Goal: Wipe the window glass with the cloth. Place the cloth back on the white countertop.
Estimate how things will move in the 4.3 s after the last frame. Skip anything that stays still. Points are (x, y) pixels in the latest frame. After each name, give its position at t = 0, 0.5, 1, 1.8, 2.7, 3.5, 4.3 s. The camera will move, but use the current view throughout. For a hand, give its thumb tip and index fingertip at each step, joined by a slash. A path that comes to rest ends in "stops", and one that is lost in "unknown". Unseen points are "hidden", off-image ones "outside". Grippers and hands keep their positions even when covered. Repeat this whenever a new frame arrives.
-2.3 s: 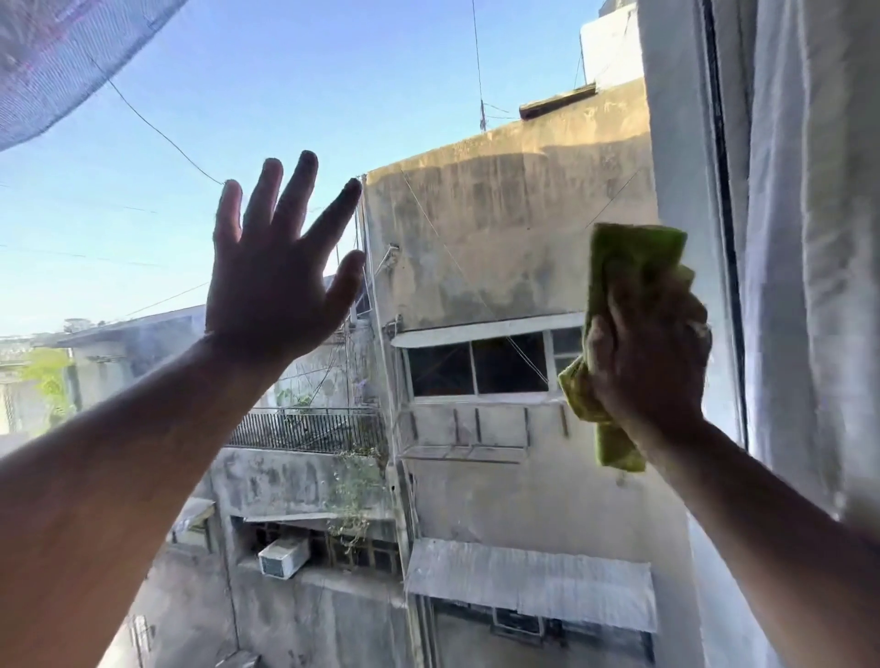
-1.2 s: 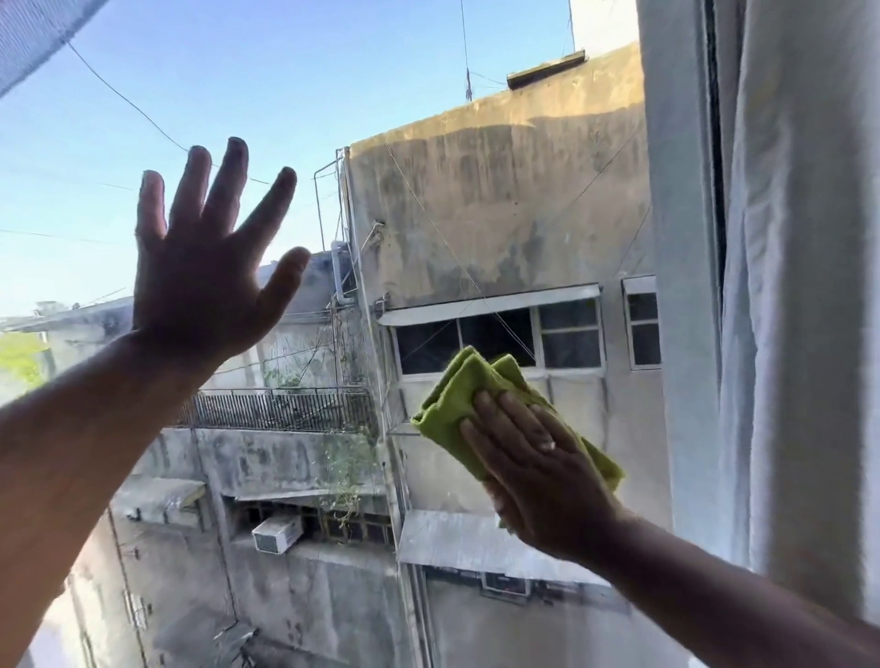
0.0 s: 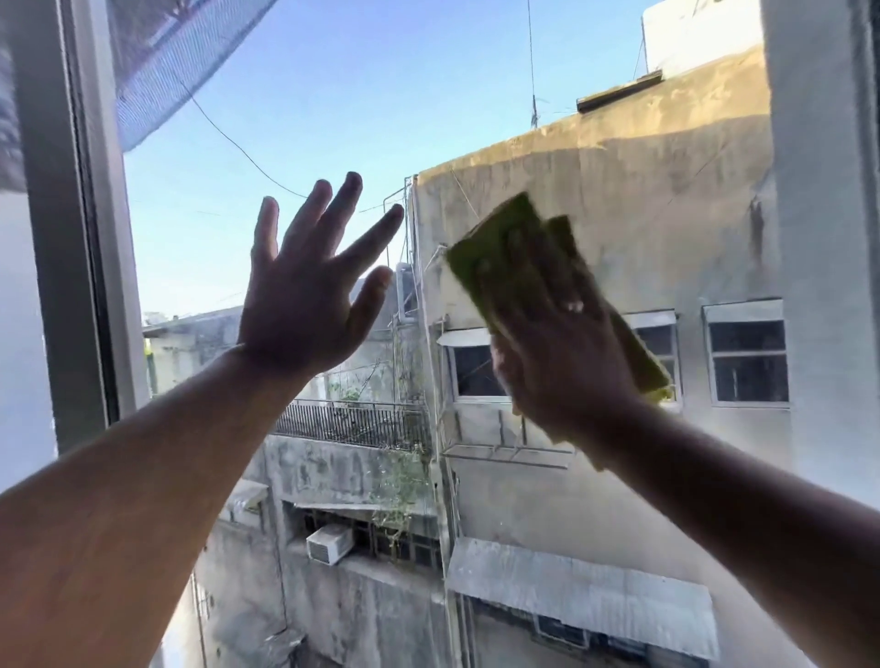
green cloth: (553, 317) (483, 307) (469, 421) (676, 386) (614, 371) (550, 531) hidden
left hand: (381, 264)/(386, 209) (351, 253)/(352, 193) (353, 255)/(356, 196) (434, 260)/(423, 195) (440, 262)/(422, 194) (517, 489)/(488, 482) unknown
right hand: (504, 344)/(481, 265) (453, 340)/(390, 283) (438, 440)/(389, 385) (647, 389)/(622, 324) (591, 395)/(545, 341) (575, 555)/(597, 530) unknown

